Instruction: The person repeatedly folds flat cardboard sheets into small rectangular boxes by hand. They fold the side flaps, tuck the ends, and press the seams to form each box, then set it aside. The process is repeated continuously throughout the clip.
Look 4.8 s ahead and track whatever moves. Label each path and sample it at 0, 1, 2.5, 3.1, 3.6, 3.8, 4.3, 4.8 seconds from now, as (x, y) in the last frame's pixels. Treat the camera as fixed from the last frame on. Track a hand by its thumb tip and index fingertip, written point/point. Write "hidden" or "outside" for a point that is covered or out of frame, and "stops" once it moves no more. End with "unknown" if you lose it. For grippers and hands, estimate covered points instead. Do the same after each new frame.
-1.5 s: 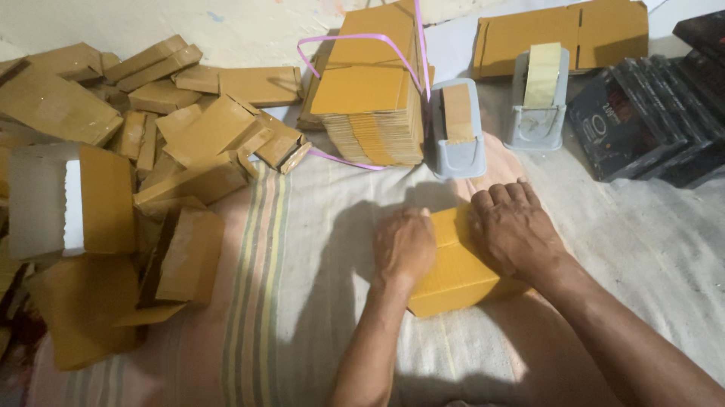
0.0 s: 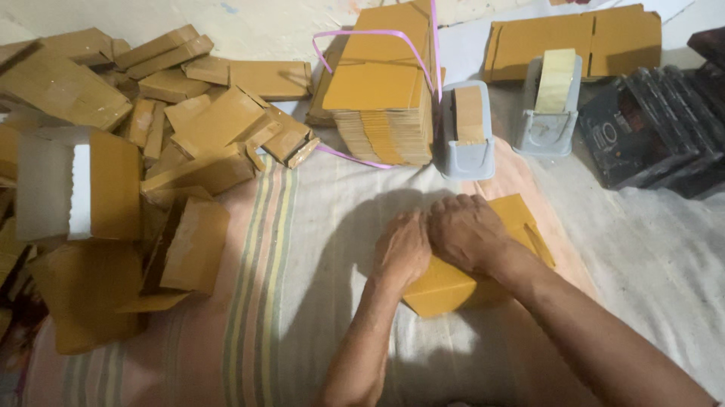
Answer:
small yellow-brown cardboard box: (471, 256) (476, 259) (473, 246) (476, 254) (470, 275) (474, 277) (461, 257) (463, 260)
left hand: (423, 218)/(420, 216) (436, 218)/(427, 225) (473, 312)/(453, 215) (438, 295)/(418, 230) (392, 235)/(429, 254) (391, 242)/(409, 248) (383, 239)/(396, 229) (419, 245)/(402, 220)
right hand: (435, 229)/(442, 216) (495, 220)/(501, 211) (453, 299)/(463, 212) (511, 283)/(497, 226) (554, 327)/(531, 208) (537, 243)/(524, 210) (514, 218)/(498, 227) (501, 245)/(504, 223)

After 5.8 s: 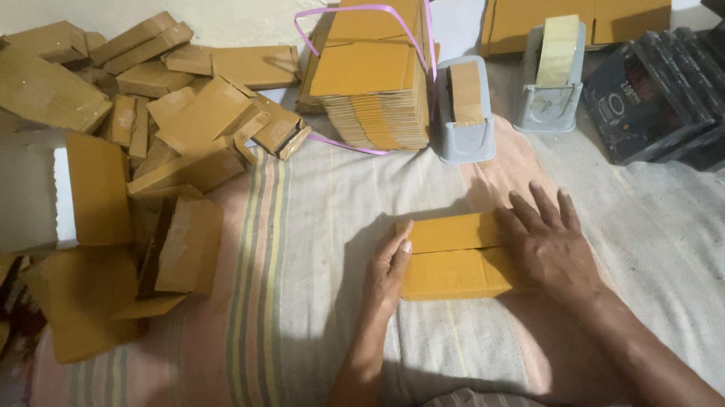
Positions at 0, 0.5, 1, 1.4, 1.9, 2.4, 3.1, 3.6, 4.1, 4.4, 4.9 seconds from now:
left hand: (408, 242)/(409, 223) (364, 247)/(377, 228) (440, 237)/(427, 214) (449, 221)/(436, 221) (488, 208)/(482, 215) (431, 227)/(421, 230) (416, 223)/(409, 225) (462, 308)/(452, 237) (452, 302)/(430, 237) (456, 302)/(438, 231) (442, 238)/(420, 209)
right hand: (501, 243)/(499, 203) (379, 264)/(383, 222) (485, 229)/(493, 202) (483, 234)/(493, 208) (490, 241)/(498, 211) (479, 241)/(498, 208) (475, 240)/(487, 223) (470, 313)/(468, 226) (472, 306)/(474, 234) (473, 298)/(469, 224) (476, 253)/(485, 206)

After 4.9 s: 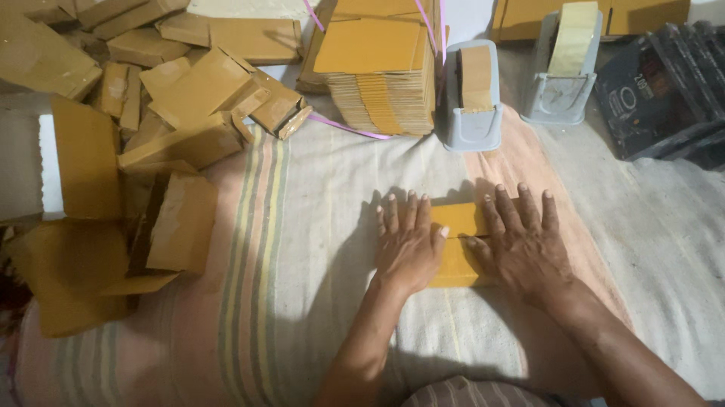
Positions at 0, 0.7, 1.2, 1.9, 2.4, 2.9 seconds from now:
left hand: (443, 227)/(422, 196) (430, 207)/(421, 209) (449, 205)/(435, 212) (446, 205)/(443, 215) (425, 197)/(421, 204) (437, 201)/(429, 206)
right hand: (476, 243)/(488, 196) (437, 230)/(448, 212) (478, 224)/(484, 213) (483, 218)/(485, 205) (484, 209)/(488, 204) (451, 223)/(455, 214)

